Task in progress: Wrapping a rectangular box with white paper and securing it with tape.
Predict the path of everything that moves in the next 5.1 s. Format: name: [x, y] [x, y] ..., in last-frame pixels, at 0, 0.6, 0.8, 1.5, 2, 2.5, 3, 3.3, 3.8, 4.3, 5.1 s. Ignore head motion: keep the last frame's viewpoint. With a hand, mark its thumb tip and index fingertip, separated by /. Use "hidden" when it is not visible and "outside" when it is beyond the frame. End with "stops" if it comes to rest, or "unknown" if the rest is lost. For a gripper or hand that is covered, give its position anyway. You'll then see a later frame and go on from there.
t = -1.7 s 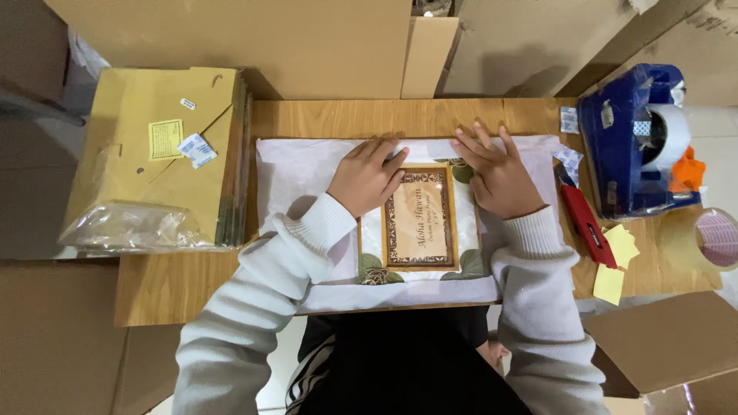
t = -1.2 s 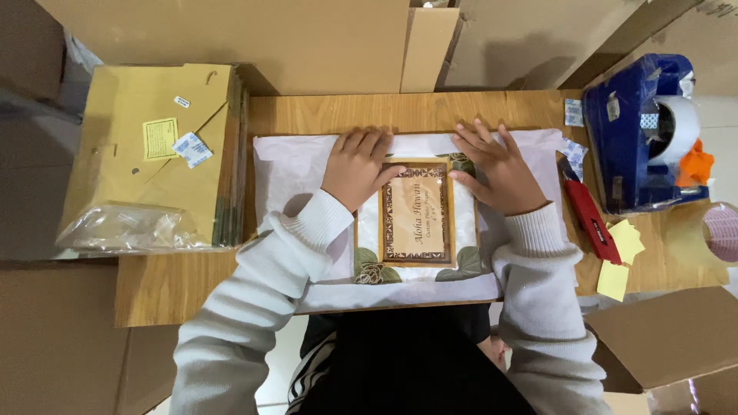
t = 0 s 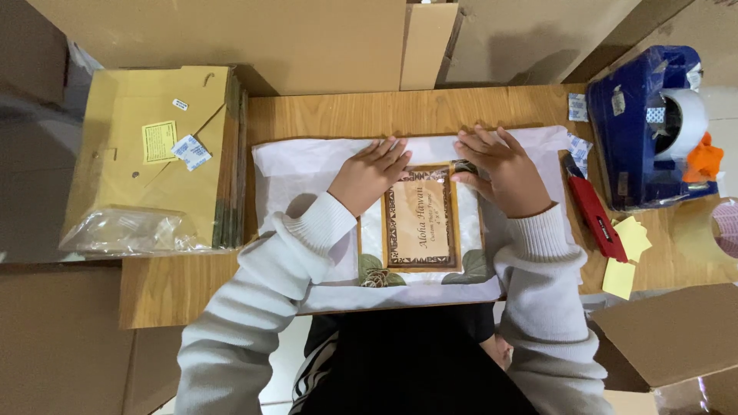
left hand: [409, 173]/[410, 156] [414, 169]/[411, 155] [413, 168]/[411, 153] [409, 170]/[418, 149] [410, 170]/[417, 146] [402, 161]/[390, 135] [328, 141]/[321, 139] [306, 110]/[292, 121] [296, 81]/[284, 89] [413, 200]/[388, 148] [338, 172]/[291, 139]
right hand: [451, 177]/[454, 143] [456, 159]/[460, 132] [439, 170]/[446, 125] [484, 148]/[492, 112] [507, 135]/[514, 93] [442, 172]/[432, 138] [446, 172]/[436, 140] [448, 172]/[437, 140] [445, 173]/[437, 141] stops

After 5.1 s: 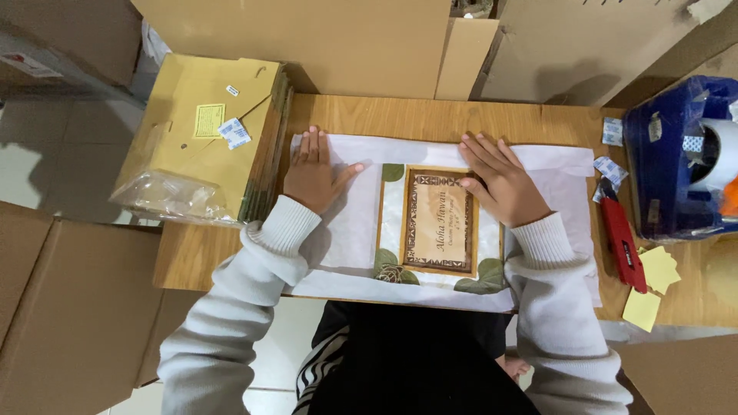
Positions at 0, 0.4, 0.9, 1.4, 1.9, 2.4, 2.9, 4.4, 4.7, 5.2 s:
left hand: [361, 168]/[322, 134] [361, 178]/[321, 139] [354, 174]/[324, 130] [372, 252]/[374, 211] [430, 313]/[446, 277] [427, 309]/[445, 284] [473, 145]/[489, 150] [498, 166]/[513, 149] [500, 167]/[506, 161] [500, 167]/[503, 159]
right hand: [460, 181]/[459, 146] [459, 182]/[458, 146] [459, 182]/[458, 148] [460, 182]/[459, 146] [505, 183]/[511, 134] [500, 314]/[507, 303] [488, 303]/[497, 301] [492, 309]/[544, 321] [493, 310]/[544, 314] [513, 317]/[507, 309]

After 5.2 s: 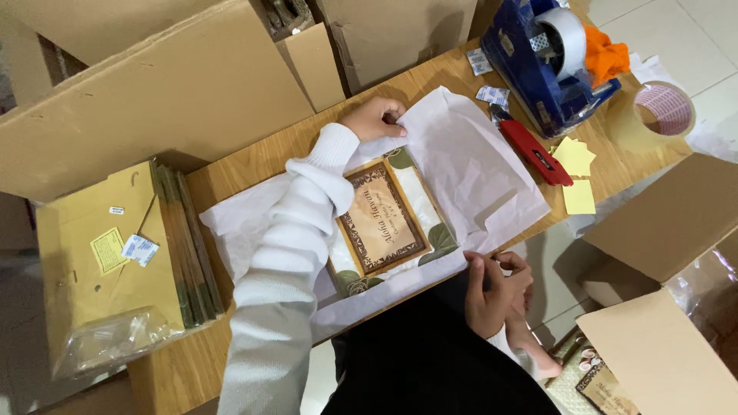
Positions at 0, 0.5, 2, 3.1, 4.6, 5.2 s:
white wrapping paper sheet: [377, 217] [378, 218] [359, 226] [387, 217] [371, 224] [373, 225]
left hand: [406, 134]/[405, 126] [407, 135]/[409, 125] [393, 138]/[392, 123] [371, 95]/[383, 123] [344, 147]/[356, 137] [340, 151]/[346, 137]
right hand: [480, 259]/[473, 254] [468, 257]/[498, 247] [441, 268]/[453, 254] [445, 270]/[434, 263] stops

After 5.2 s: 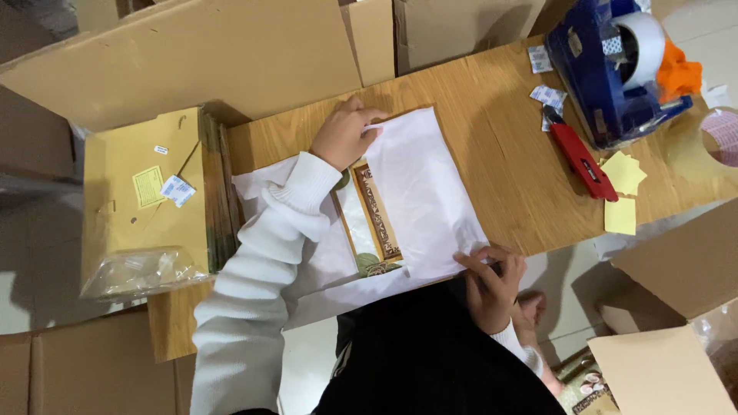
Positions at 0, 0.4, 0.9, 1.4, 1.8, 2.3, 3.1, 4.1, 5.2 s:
Aloha Hawaii picture frame box: [377, 216] [377, 216] [377, 216] [377, 216] [377, 216] [377, 216] [377, 216] [396, 227] [373, 171]
white wrapping paper sheet: [400, 210] [399, 212] [399, 210] [400, 209] [399, 208] [397, 208] [396, 210] [400, 246] [387, 195]
left hand: [379, 131]/[387, 117] [375, 137]/[386, 133] [379, 138]/[383, 137] [390, 166]/[386, 138] [385, 169]/[382, 137] [374, 129]/[373, 117] [384, 153]/[429, 126] [332, 203]/[342, 171] [315, 177]/[300, 148]
right hand: [469, 261]/[457, 257] [456, 265]/[443, 263] [430, 264]/[423, 260] [426, 265]/[417, 268] [410, 276]/[410, 274] [408, 277]/[408, 275] [410, 282]/[406, 274] [477, 212]/[474, 201] [428, 125]/[431, 105]

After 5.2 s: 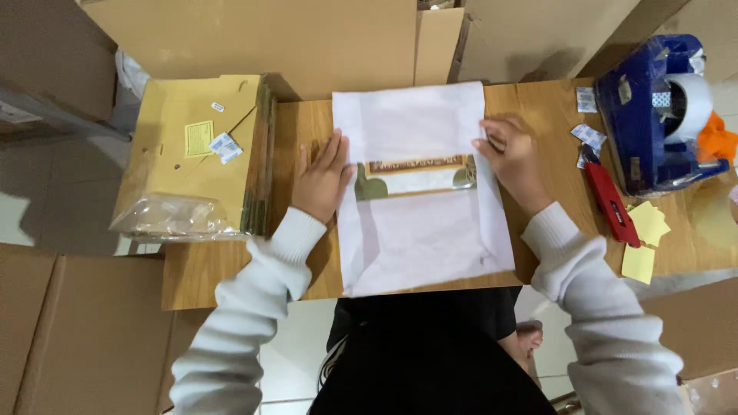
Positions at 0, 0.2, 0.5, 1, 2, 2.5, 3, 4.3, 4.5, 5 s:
Aloha Hawaii picture frame box: [416, 173] [414, 164] [412, 164] [421, 156] stops
left hand: [355, 169]/[347, 138] [355, 157]/[348, 130] [355, 162]/[348, 136] [357, 129]/[346, 129] [357, 174]/[355, 164] [367, 174]/[351, 168] [361, 174]/[366, 163] [345, 190]/[353, 169] [346, 205]/[359, 185] [358, 219]/[364, 188]
right hand: [474, 142]/[481, 124] [473, 130]/[478, 111] [473, 134]/[472, 119] [464, 122]/[475, 127] [478, 158]/[477, 142] [476, 159]/[478, 146] [475, 158]/[473, 143] [499, 174]/[491, 169] [500, 180]/[489, 176] [497, 191]/[483, 184]

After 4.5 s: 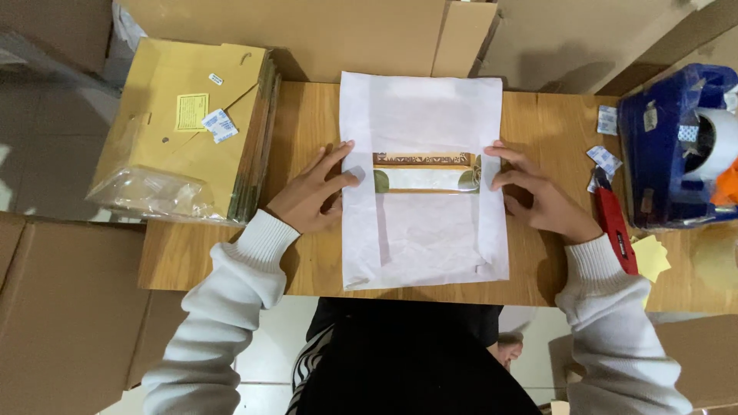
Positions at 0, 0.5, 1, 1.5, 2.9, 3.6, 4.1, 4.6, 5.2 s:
white wrapping paper sheet: [424, 196] [427, 196] [426, 198] [428, 196] [427, 196] [428, 198] [424, 139] stops
left hand: [339, 201]/[355, 182] [351, 217]/[360, 186] [348, 208]/[359, 186] [341, 192]/[343, 182] [354, 196]/[350, 199] [345, 216]/[358, 198] [356, 197]/[359, 185] [359, 176]/[349, 171] [355, 142]/[353, 140]
right hand: [504, 196]/[493, 191] [499, 206]/[485, 198] [495, 208]/[490, 197] [505, 202]/[489, 193] [504, 198]/[494, 199] [499, 202]/[494, 195] [500, 191]/[496, 187] [505, 157]/[504, 172] [494, 125]/[505, 144]

